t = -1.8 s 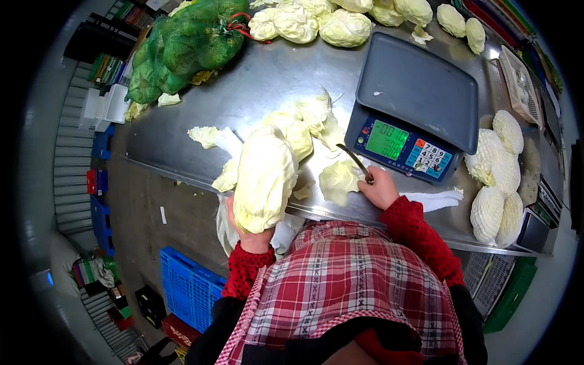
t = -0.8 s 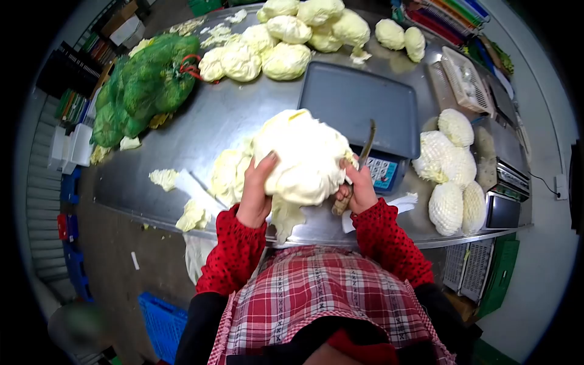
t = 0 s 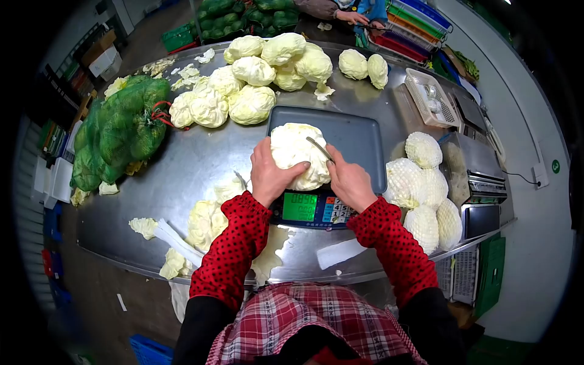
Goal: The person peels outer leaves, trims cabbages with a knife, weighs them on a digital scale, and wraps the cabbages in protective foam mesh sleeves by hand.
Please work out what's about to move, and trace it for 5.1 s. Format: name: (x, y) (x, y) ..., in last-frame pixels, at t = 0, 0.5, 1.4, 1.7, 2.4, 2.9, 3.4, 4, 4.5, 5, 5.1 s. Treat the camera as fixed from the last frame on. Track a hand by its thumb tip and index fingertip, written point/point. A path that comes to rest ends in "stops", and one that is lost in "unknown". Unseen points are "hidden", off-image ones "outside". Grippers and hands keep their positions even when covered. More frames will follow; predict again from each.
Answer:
large pale cabbage: (299, 155) (298, 157) (303, 150) (302, 154) (319, 153) (310, 148) (294, 155) (302, 147) (297, 155) (289, 161) (288, 162)
curved knife: (322, 151) (320, 151) (343, 126) (345, 131) (330, 120) (349, 112) (368, 85) (321, 137) (386, 174) (376, 180) (383, 184)
torn cabbage leaf strip: hidden hidden hidden hidden hidden hidden hidden hidden (347, 157) (344, 192) (356, 209)
left hand: (304, 166)/(269, 139) (304, 166)/(268, 142) (301, 165)/(267, 140) (299, 137)/(271, 122) (311, 139)/(311, 132) (302, 140)/(282, 124) (276, 132)/(255, 126) (287, 125)/(265, 117) (279, 145)/(271, 128) (264, 150)/(259, 131) (262, 151)/(257, 132)
right hand: (330, 165)/(332, 147) (329, 165)/(330, 146) (335, 136)/(336, 140) (328, 139)/(334, 126) (326, 136)/(342, 122) (338, 122)/(341, 120) (348, 96)/(348, 105) (313, 153)/(335, 120) (346, 168)/(347, 156) (369, 197)/(369, 194) (377, 202)/(378, 197)

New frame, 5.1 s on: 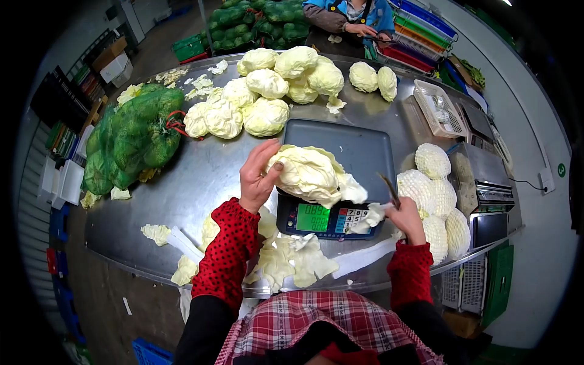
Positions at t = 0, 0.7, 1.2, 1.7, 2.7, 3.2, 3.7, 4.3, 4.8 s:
large pale cabbage: (307, 174) (279, 197) (289, 199) (274, 217) (258, 259) (276, 277) (296, 285) (317, 168) (314, 167)
curved knife: (393, 195) (354, 179) (333, 190) (342, 216) hidden hidden (284, 200) (380, 241) (355, 243)
white foam mesh sleeve: (362, 258) (362, 258) (362, 258) (362, 258) (362, 258) (362, 258) (362, 258) (362, 258) (312, 278)
pile of loose cabbage leaves: (288, 260) (288, 260) (288, 260) (288, 260) (288, 260) (288, 260) (288, 260) (288, 260) (266, 258)
torn cabbage leaf strip: (368, 219) (376, 231) (381, 240) stops
left hand: (283, 164)/(278, 146) (252, 185)/(255, 173) (266, 211)/(257, 177) (238, 230)/(242, 192) (216, 265)/(245, 231) (256, 289)/(270, 246) (277, 309)/(285, 257) (297, 160)/(303, 160) (308, 275)/(307, 258)
right hand: (387, 212)/(388, 208) (342, 181)/(341, 190) (323, 204)/(337, 176) (313, 238)/(317, 200) (303, 249)/(308, 218) (279, 263)/(274, 233) (287, 221)/(292, 217) (368, 249)/(373, 245) (342, 254)/(345, 244)

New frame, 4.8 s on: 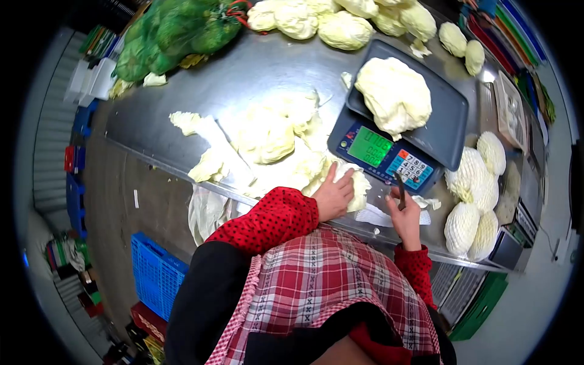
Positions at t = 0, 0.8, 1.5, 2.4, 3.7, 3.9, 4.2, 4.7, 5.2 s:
curved knife: (401, 193) (365, 204) (326, 122) (368, 176) (371, 205) stops
white foam mesh sleeve: (379, 216) (354, 228) (251, 129) (328, 196) (434, 255) (474, 264) (524, 302) (501, 250) (464, 248)
small pale cabbage: (265, 135) (265, 135) (265, 135) (223, 96) stops
pile of loose cabbage leaves: (310, 173) (241, 145) (228, 157) (166, 107) (176, 120) stops
left hand: (342, 208)/(349, 189) (307, 157)/(300, 143) (303, 143)/(279, 113) (205, 140)/(203, 135) (351, 219)/(356, 196) (405, 216)/(406, 184) (436, 224)/(434, 197) (404, 198)/(403, 199) (367, 189)/(380, 196)
right hand: (388, 199)/(393, 190) (354, 217)/(360, 206) (311, 130)/(317, 128) (353, 184)/(360, 192) (376, 199)/(394, 172) (425, 188)/(421, 176) (440, 202)/(444, 192) (424, 208)/(416, 204) (400, 230)/(382, 216)

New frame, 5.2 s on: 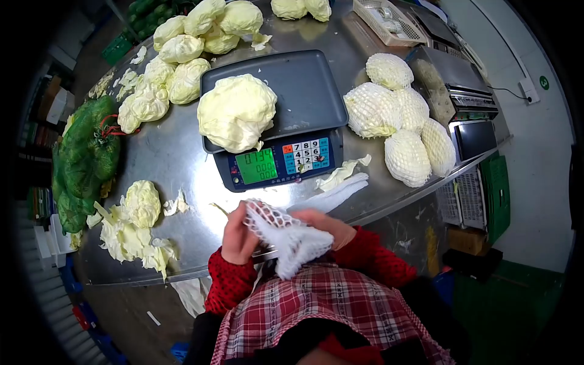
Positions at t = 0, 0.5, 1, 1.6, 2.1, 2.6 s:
large pale cabbage: (237, 111) (237, 111) (239, 100) (241, 91) (252, 79) (257, 84)
white foam mesh sleeve: (287, 237) (233, 141) (245, 88) (242, 91) (252, 77) (254, 72)
left hand: (249, 213)/(268, 208) (200, 136)/(193, 129) (223, 60)/(211, 76) (200, 85)/(204, 89) (212, 83)/(230, 79) (221, 106)/(229, 107)
right hand: (298, 226)/(280, 223) (262, 127)/(265, 119) (276, 72)/(267, 82) (284, 61)/(277, 61) (288, 68)/(276, 67) (299, 103)/(294, 109)

